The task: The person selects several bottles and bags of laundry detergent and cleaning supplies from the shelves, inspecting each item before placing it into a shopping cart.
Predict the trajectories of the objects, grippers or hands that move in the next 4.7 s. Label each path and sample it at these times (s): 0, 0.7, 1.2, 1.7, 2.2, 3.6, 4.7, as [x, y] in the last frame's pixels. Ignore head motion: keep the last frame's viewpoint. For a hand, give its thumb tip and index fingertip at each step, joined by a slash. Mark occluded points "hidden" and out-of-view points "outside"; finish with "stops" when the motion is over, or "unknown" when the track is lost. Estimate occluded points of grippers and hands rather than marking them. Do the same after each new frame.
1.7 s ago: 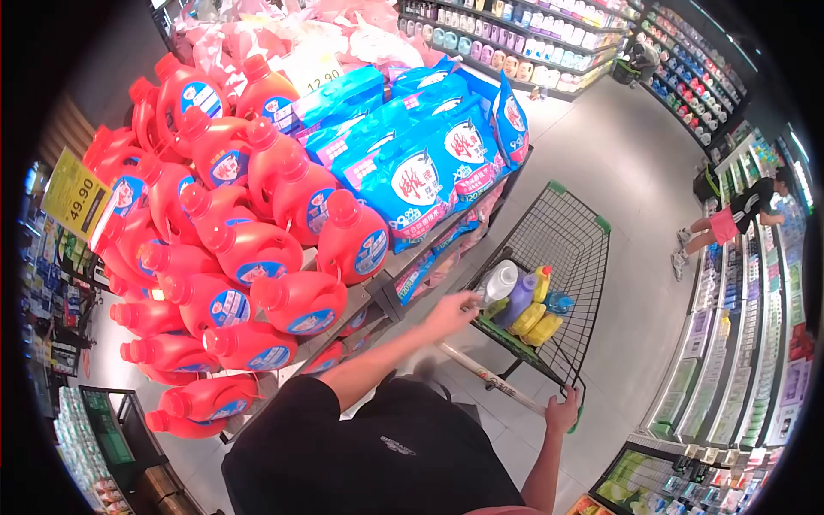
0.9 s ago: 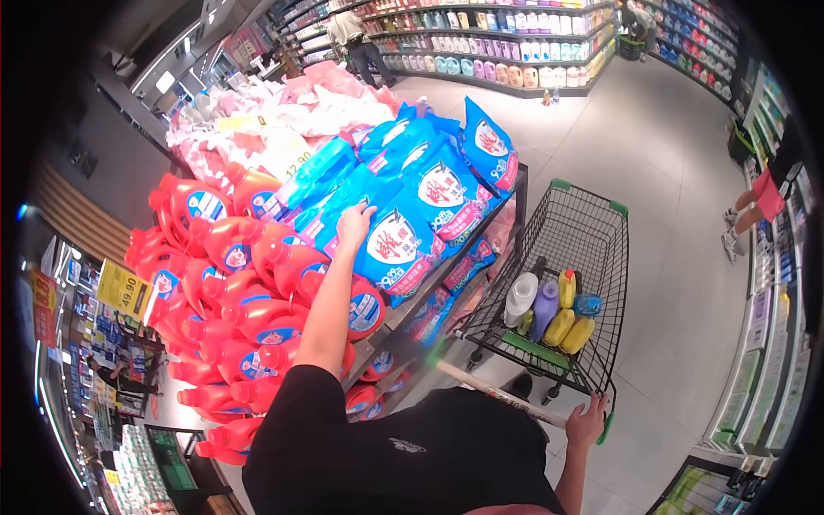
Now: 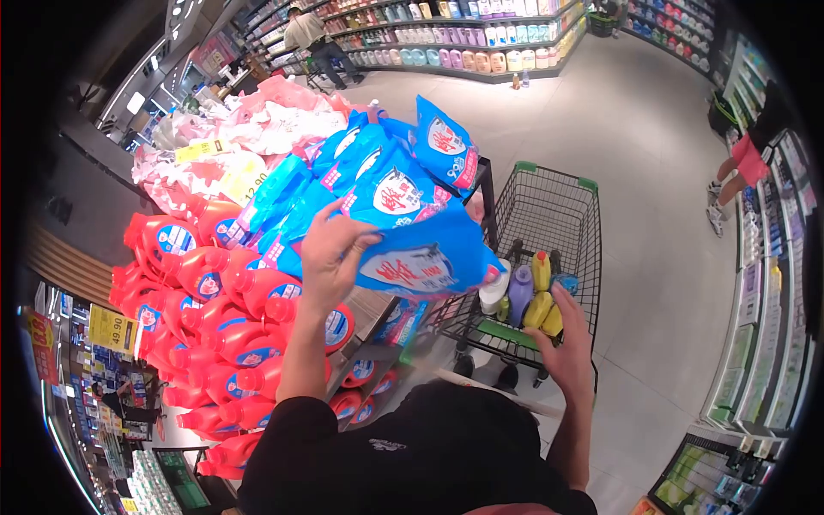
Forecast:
blue detergent powder bag: [418, 261] [468, 305] [499, 265] [490, 270] [495, 305] [508, 316] [529, 327]
left hand: [373, 235]/[376, 235] [424, 271]/[405, 238] [413, 307]/[394, 273] [437, 322]/[462, 309] [456, 326]/[449, 294] [469, 338]/[467, 311] [486, 327]/[484, 315]
right hand: [530, 331]/[556, 289] [508, 318]/[512, 310] [535, 293]/[539, 282] [513, 310]/[527, 298] [566, 278]/[590, 246] [578, 314]/[583, 302] [562, 330]/[560, 331]

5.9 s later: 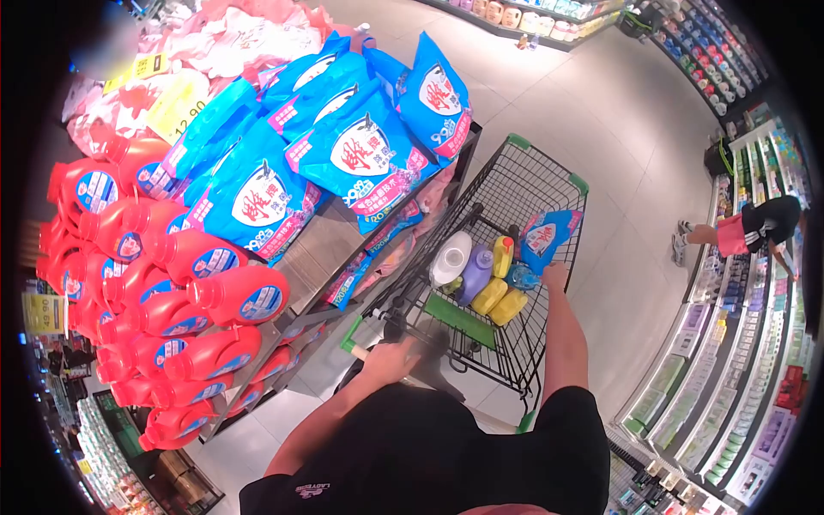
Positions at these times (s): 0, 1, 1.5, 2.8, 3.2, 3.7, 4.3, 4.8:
black wire shopping cart with green trim: [489, 268] [510, 268] [545, 225] [573, 92] [580, 72] [567, 55] [521, 38] [502, 17]
blue detergent powder bag: [546, 239] [426, 1] stops
left hand: [418, 356]/[413, 342] [427, 302]/[423, 290] [471, 254]/[464, 248] [530, 123]/[524, 114] [539, 104]/[534, 95] [541, 99]/[535, 88] [510, 69]/[500, 63] [498, 54]/[491, 49]
right hand: [546, 265]/[548, 264] [534, 363]/[537, 358] [575, 311]/[575, 308] [615, 155]/[615, 161] [611, 134]/[615, 133] [606, 117]/[606, 110] [576, 80]/[576, 74] [561, 57]/[559, 52]

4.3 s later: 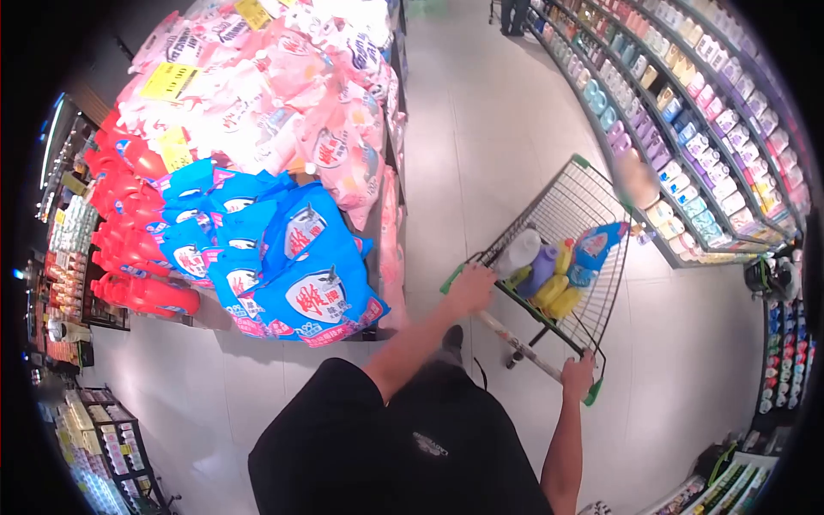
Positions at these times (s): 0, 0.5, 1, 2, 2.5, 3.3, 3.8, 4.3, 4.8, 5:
black wire shopping cart with green trim: [554, 264] [577, 201] [590, 176] [550, 129] [512, 120] [499, 123] [487, 113] [467, 101] [480, 103] [480, 103]
left hand: [491, 296]/[493, 277] [502, 265]/[505, 251] [489, 211]/[483, 203] [478, 186]/[470, 179] [475, 174]/[474, 173] [475, 163]/[472, 164] [493, 182]/[490, 171] [468, 187]/[467, 182] [453, 196]/[451, 188] [448, 188]/[445, 184]
right hand: [572, 359]/[586, 349] [591, 317]/[600, 306] [599, 283]/[605, 273] [598, 218]/[598, 206] [592, 205]/[591, 192] [591, 199]/[591, 189] [559, 148]/[558, 147] [348, 89]/[327, 80] [316, 112]/[317, 111] [326, 102]/[330, 101]

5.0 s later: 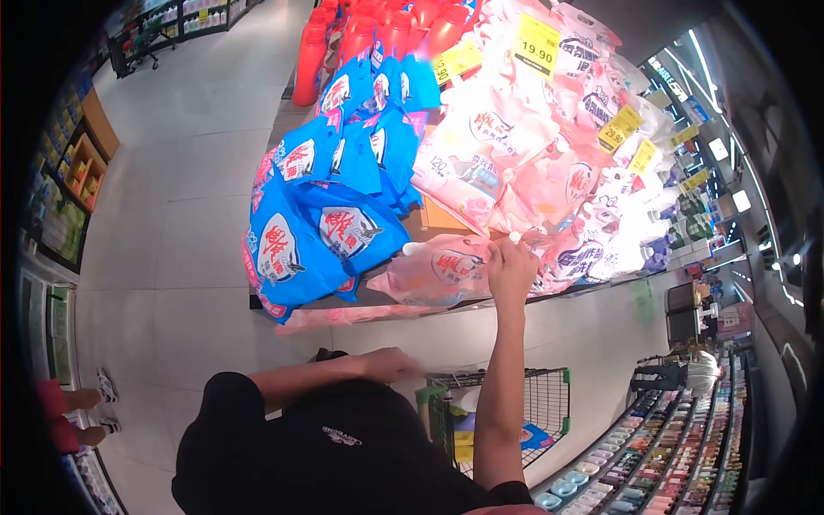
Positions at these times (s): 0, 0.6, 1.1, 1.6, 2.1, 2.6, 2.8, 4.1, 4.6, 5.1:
black wire shopping cart with green trim: [489, 416] [489, 416] [489, 416] [489, 416] [535, 431] [541, 434] [546, 437] [591, 426] [611, 398] [621, 372]
pink detergent pouch with red logo: [444, 272] [538, 313] [539, 414] [536, 490] [554, 453] [530, 420] [623, 336] stops
left hand: [412, 378]/[418, 374] [472, 357]/[497, 359] [487, 401]/[489, 410] [516, 455]/[499, 481] [458, 431]/[461, 426] [467, 430]/[471, 423] [469, 433]/[473, 427] [527, 388]/[533, 377] [553, 365]/[556, 356] [569, 354]/[570, 344]
right hand: [493, 245]/[496, 248] [632, 309]/[624, 311] [580, 456]/[575, 457] [573, 511]/[581, 501] [609, 453]/[609, 448] [527, 436]/[524, 435] [522, 453]/[519, 451] [541, 474]/[537, 475] [560, 449]/[555, 451] [570, 435]/[565, 438]

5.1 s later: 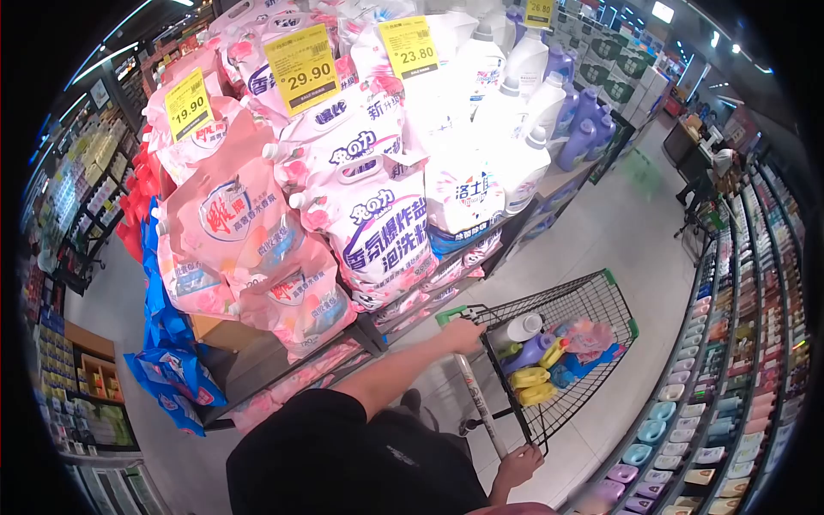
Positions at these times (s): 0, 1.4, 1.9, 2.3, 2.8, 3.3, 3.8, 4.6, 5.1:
black wire shopping cart with green trim: [547, 354] [562, 296] [527, 275] stops
pale pink detergent pouch with purple lettering: [380, 236] [380, 236] [380, 236] [378, 229] [408, 264] [508, 231] [597, 279] [625, 287] [631, 278]
left hand: [478, 347]/[480, 331] [503, 342]/[500, 324] [436, 298]/[434, 288] [406, 288]/[408, 281] [412, 315]/[409, 301] [462, 320]/[468, 303] [506, 314]/[518, 296] [534, 318]/[529, 315] [508, 343]/[517, 330]
right hand: [527, 448]/[527, 449] [573, 316]/[580, 317] [416, 180]/[410, 165] [354, 168]/[361, 162] [397, 198]/[401, 193] [561, 134]/[567, 135] [682, 210]/[674, 214] [700, 275]/[687, 272] [704, 238]/[696, 239]

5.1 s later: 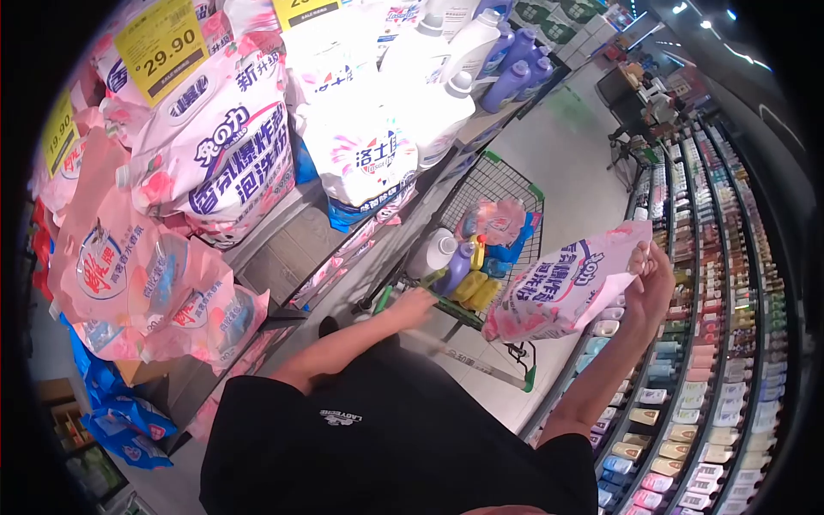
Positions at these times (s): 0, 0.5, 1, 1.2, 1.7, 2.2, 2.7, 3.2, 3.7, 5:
black wire shopping cart with green trim: [479, 257] [476, 262] [484, 230] [501, 210] [514, 218] [548, 229] [563, 224] [575, 214] [592, 200] [572, 124]
pale pink detergent pouch with purple lettering: [564, 286] [502, 204] [460, 198] [470, 191] stops
left hand: [428, 317]/[435, 303] [416, 319]/[428, 308] [415, 318]/[425, 308] [408, 320]/[418, 310] [407, 303]/[414, 288] [435, 250]/[422, 253] [452, 228]/[439, 230] [471, 217]/[457, 219] [489, 207]/[476, 208] [523, 180]/[514, 186]
right hand: [654, 244]/[645, 244] [550, 161]/[545, 167] [481, 191]/[480, 187] [501, 217]/[503, 210] [508, 347]/[518, 340] [525, 314]/[522, 317] [536, 290]/[532, 294] [547, 277]/[543, 283] [564, 264]/[558, 271] [582, 233]/[575, 243]

